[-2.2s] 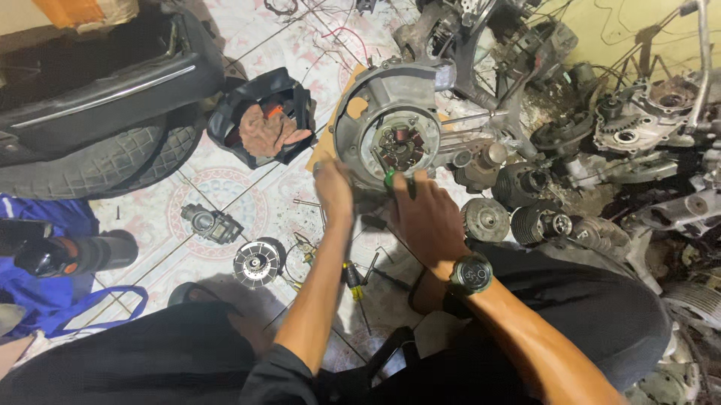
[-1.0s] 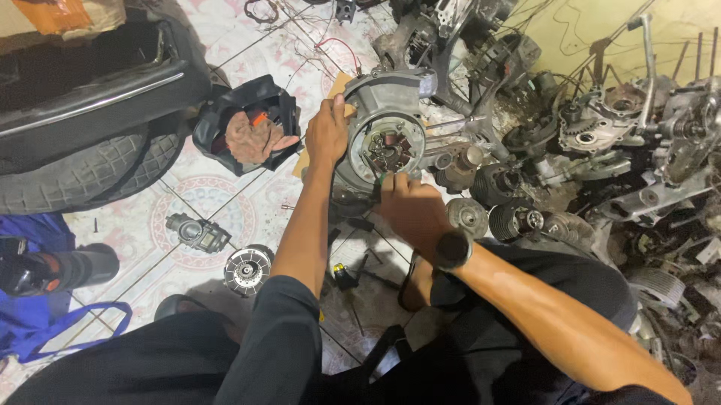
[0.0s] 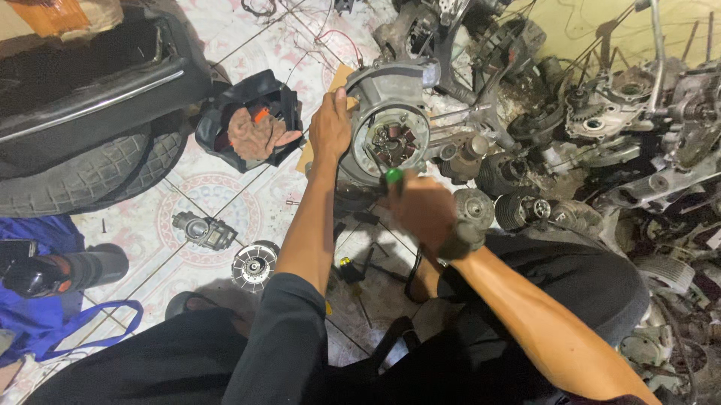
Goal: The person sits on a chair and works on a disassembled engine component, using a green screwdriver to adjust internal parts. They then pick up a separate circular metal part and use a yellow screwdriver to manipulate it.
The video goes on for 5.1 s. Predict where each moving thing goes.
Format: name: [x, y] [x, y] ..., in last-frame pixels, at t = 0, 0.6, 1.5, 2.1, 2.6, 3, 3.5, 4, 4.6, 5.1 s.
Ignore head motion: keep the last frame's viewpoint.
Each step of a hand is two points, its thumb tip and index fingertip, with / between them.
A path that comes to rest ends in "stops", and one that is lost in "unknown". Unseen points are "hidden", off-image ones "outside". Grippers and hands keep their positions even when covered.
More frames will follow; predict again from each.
green-handled screwdriver: [392, 175] [383, 173] [443, 141] [440, 141] [430, 137] [428, 134] [431, 137] [433, 135] [433, 130] [429, 137]
right hand: [388, 199]/[405, 194] [383, 197]/[395, 188] [449, 168]/[459, 147] [448, 163]/[454, 148] [442, 159]/[443, 139] [427, 152]/[445, 137] [441, 161]/[446, 141] [438, 147]/[452, 137] [433, 147]/[445, 134] [433, 156]/[446, 145]

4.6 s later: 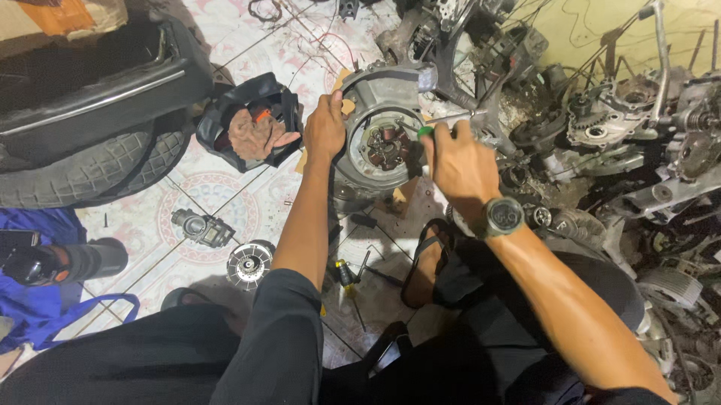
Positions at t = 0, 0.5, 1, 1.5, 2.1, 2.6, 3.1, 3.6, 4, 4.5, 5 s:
green-handled screwdriver: [424, 133] [421, 140] [415, 143] [416, 142] [419, 147] [420, 143] [416, 144] [423, 142] [416, 145] [421, 144] [420, 138]
right hand: [422, 149]/[436, 137] [424, 159]/[437, 148] [427, 166]/[430, 150] [416, 163]/[437, 158] [438, 167]/[435, 147] [422, 150]/[450, 165] [435, 163]/[433, 145] [430, 161]/[439, 145] [430, 157]/[436, 144] [430, 173]/[436, 146] [435, 153]/[449, 155]

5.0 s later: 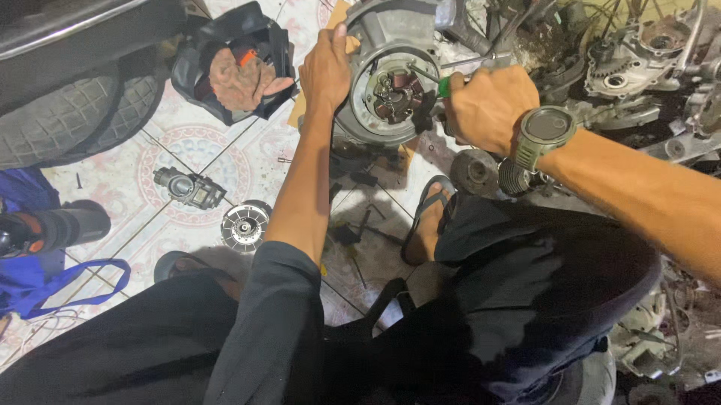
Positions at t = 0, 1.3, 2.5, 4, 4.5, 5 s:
green-handled screwdriver: [443, 85] [446, 95] [370, 196] [373, 207] stops
left hand: [342, 37]/[344, 48] [344, 38]/[344, 55] [201, 154]/[203, 150] [224, 248]/[223, 248] stops
right hand: [459, 104]/[474, 106] [448, 108]/[467, 113] [379, 206]/[385, 197] [259, 248]/[250, 211] [257, 246]/[248, 223] [259, 222]/[256, 215]

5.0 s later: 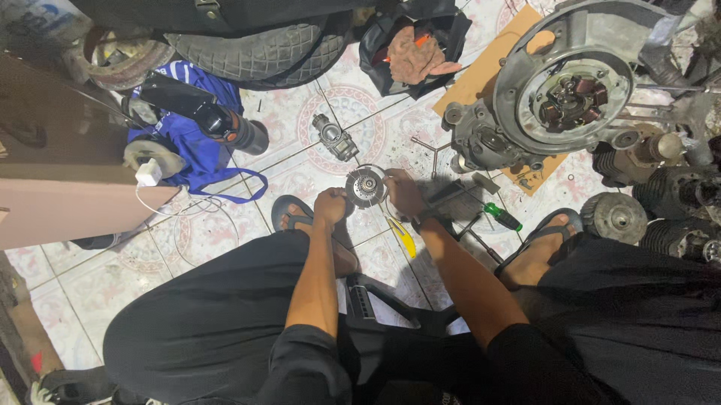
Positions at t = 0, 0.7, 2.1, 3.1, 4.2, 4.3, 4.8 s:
left hand: [346, 197]/[347, 196] [345, 198]/[345, 197] [353, 172]/[354, 178] [357, 202]/[349, 176] [371, 209]/[349, 169] [369, 209]/[350, 169] [363, 204]/[350, 175]
right hand: [383, 184]/[381, 177] [384, 181]/[387, 168] [401, 163]/[388, 174] [387, 188]/[389, 173] [386, 192]/[390, 176] [386, 194]/[391, 177] [384, 201]/[391, 182]

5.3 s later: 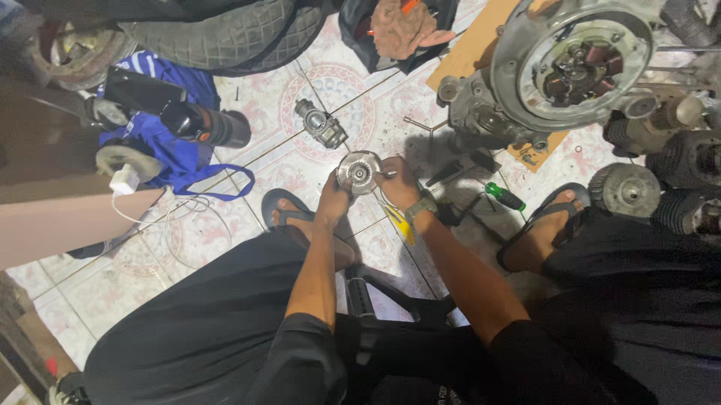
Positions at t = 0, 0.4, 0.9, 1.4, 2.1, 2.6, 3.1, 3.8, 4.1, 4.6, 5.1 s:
round metal clutch with geared shaft: [359, 172] [354, 174] [338, 156] [351, 164] [431, 204] [456, 205] [457, 219] [450, 216] [450, 223] [452, 222] [446, 224]
left hand: [355, 180]/[344, 171] [332, 169]/[336, 177] [321, 146]/[334, 157] [316, 161]/[340, 153] [364, 204]/[402, 169] [406, 200]/[413, 183] [422, 206]/[427, 175] [413, 197]/[419, 179] [407, 201]/[414, 186] stops
right hand: [377, 176]/[385, 164] [370, 177]/[376, 167] [431, 180]/[436, 180] [431, 174]/[438, 172] [552, 242]/[529, 225] [522, 202]/[516, 186] [518, 203]/[514, 193] [497, 219]/[493, 198] [512, 240]/[495, 213] [501, 214]/[500, 201] [503, 216]/[498, 207]

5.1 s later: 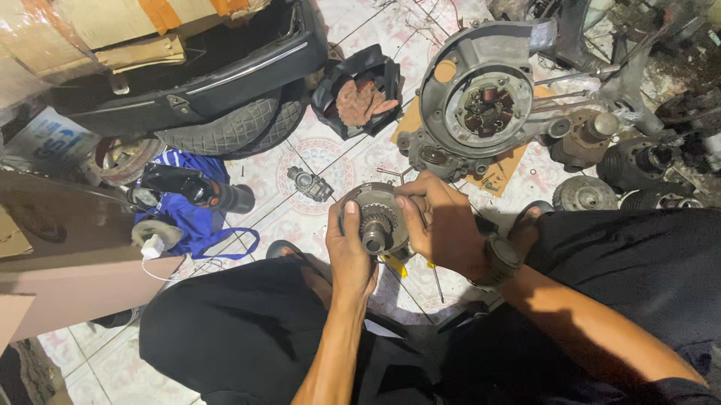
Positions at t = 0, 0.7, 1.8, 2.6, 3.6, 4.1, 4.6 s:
round metal clutch with geared shaft: [374, 219] [375, 221] [380, 221] [385, 222] [392, 215] stops
left hand: [350, 206]/[357, 202] [353, 209]/[374, 207] [351, 214]/[367, 209] [339, 214]/[368, 203] [363, 223]/[355, 188] stops
right hand: [402, 202]/[398, 197] [398, 218]/[398, 209] [403, 212]/[401, 205] [416, 194]/[410, 191] [428, 178]/[422, 174] [427, 181]/[424, 177] [425, 182]/[419, 180]

